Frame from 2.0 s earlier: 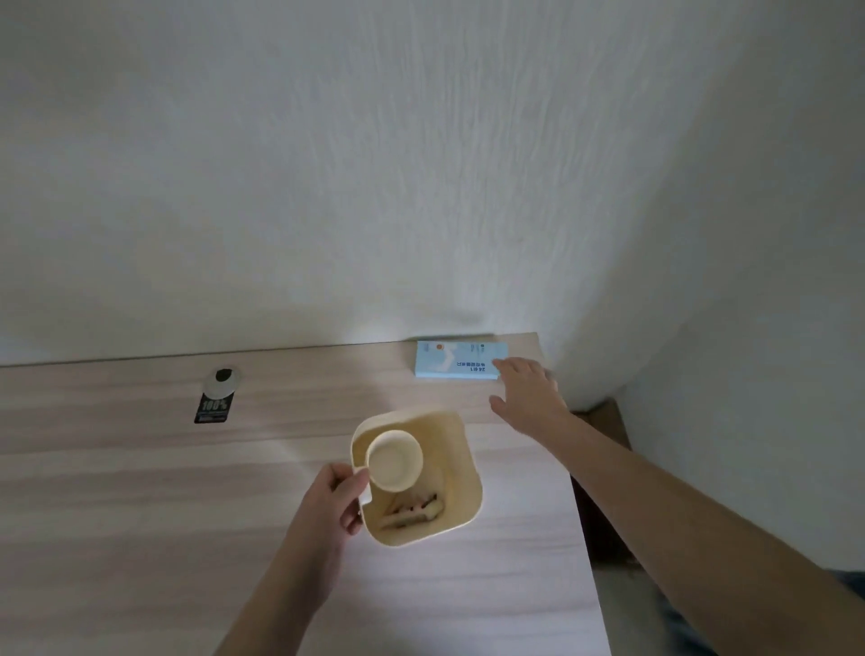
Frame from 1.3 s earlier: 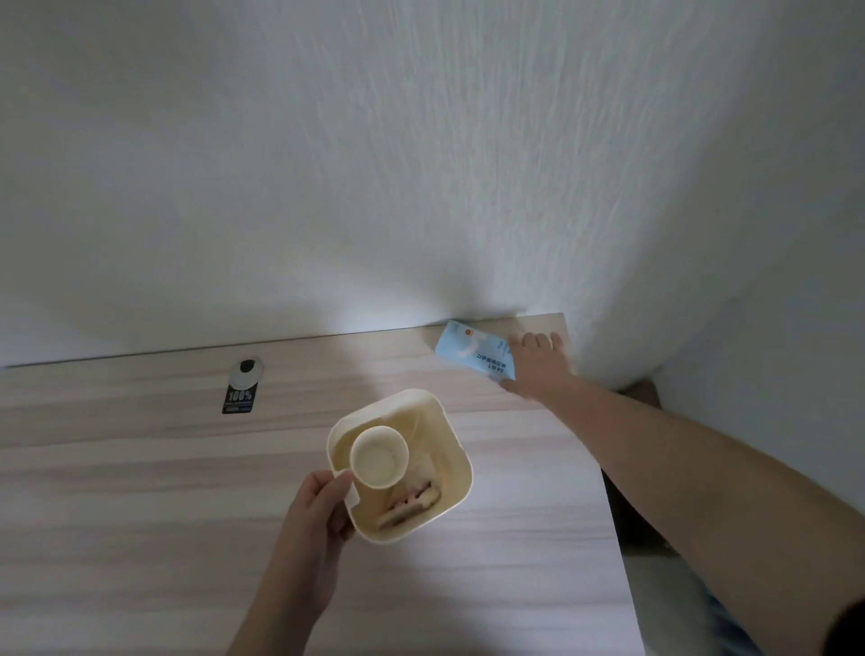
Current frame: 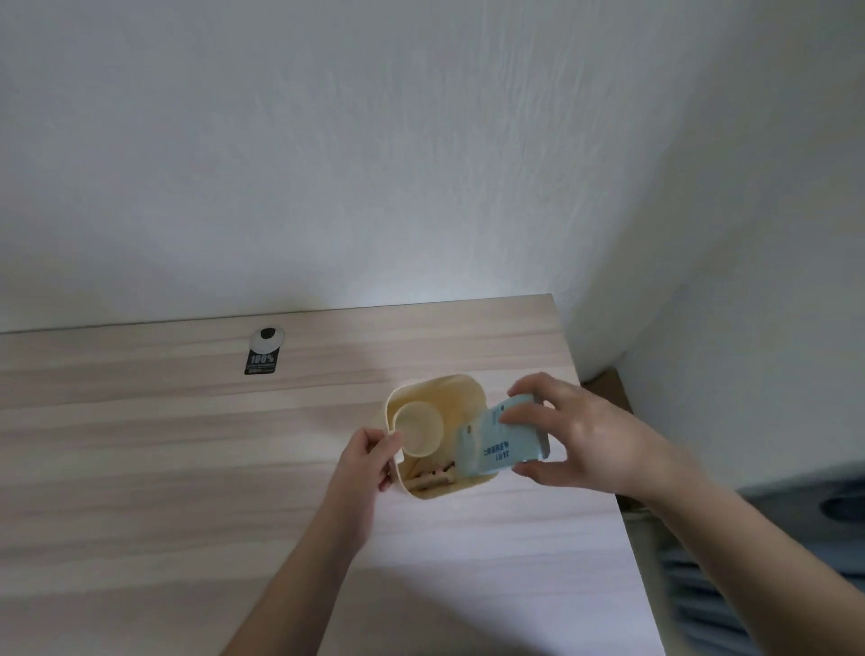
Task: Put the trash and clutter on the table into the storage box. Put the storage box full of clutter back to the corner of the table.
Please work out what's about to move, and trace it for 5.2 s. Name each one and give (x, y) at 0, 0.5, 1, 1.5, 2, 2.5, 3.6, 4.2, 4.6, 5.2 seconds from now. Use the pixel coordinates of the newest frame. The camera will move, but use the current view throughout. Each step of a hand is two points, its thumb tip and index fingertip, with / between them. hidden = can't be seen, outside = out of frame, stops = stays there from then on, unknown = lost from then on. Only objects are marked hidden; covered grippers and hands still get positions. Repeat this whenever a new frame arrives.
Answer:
cream plastic storage box: (437, 436) (358, 498) (284, 515) (283, 535) (301, 559) (408, 623) outside outside hidden outside
light blue medicine carton: (501, 437) (381, 492) (296, 539) (302, 563) (312, 581) outside outside outside outside outside
left hand: (397, 437)/(389, 449) (321, 493)/(309, 504) (242, 513)/(240, 525) (247, 529)/(235, 546) (237, 541)/(227, 559) (342, 571)/(376, 559) outside outside unknown
right hand: (516, 462)/(506, 414) (399, 516)/(373, 462) (287, 533)/(294, 478) (296, 533)/(294, 488) (388, 614)/(409, 485) outside/(462, 537) outside/(216, 649) outside outside outside

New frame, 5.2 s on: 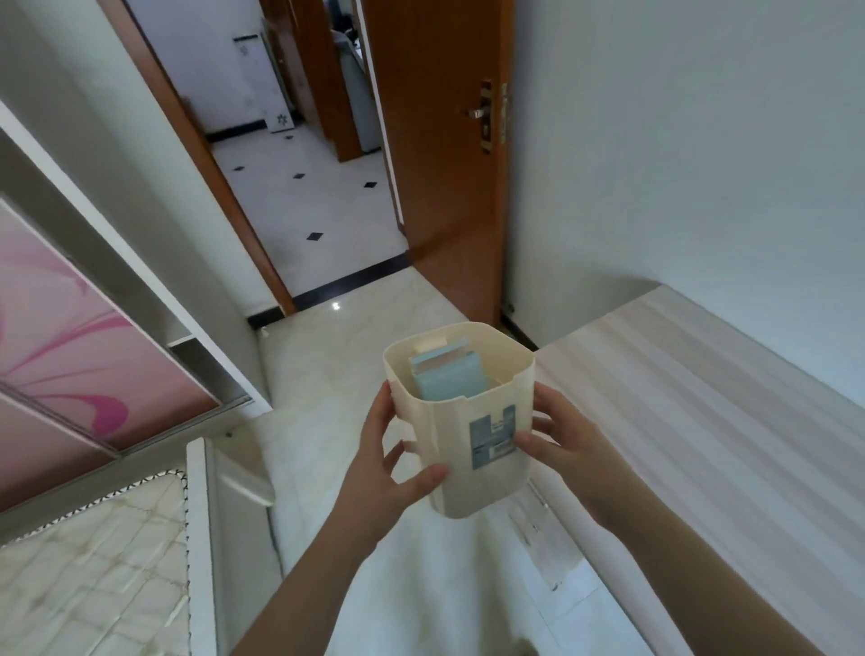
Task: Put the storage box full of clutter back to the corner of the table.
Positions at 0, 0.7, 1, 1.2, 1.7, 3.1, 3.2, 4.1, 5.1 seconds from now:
cream plastic storage box: (462, 415) (311, 315) (290, 282) (316, 261) (378, 206) (550, 209) (568, 213) (680, 271) (689, 300)
light blue medicine carton: (449, 373) (300, 287) (281, 259) (308, 239) (373, 187) (556, 200) (570, 208) (663, 272) (674, 300)
left hand: (450, 465)/(392, 381) (298, 345)/(263, 300) (279, 312)/(250, 264) (305, 281)/(284, 240) (367, 219)/(357, 192) (519, 204)/(557, 189) (534, 211)/(570, 189) (649, 251)/(682, 253) (675, 270)/(687, 278)
right hand: (510, 430)/(512, 384) (341, 321)/(351, 293) (314, 294)/(329, 265) (338, 276)/(354, 249) (394, 219)/(410, 199) (539, 235)/(564, 219) (558, 244)/(584, 226) (664, 296)/(698, 294) (682, 322)/(697, 328)

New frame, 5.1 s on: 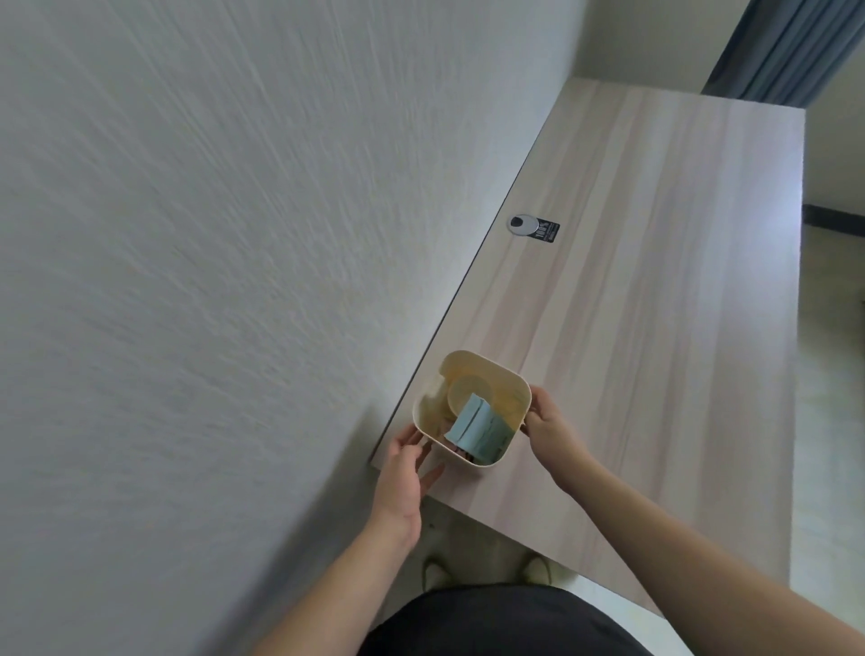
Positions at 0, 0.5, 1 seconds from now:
cream plastic storage box: (472, 411) (467, 406) (432, 382)
light blue medicine carton: (478, 429) (474, 423) (439, 394)
left hand: (417, 445)/(425, 425) (414, 440)/(439, 429) (381, 429)/(401, 414)
right hand: (521, 408)/(510, 391) (521, 405)/(514, 406) (482, 377)/(474, 383)

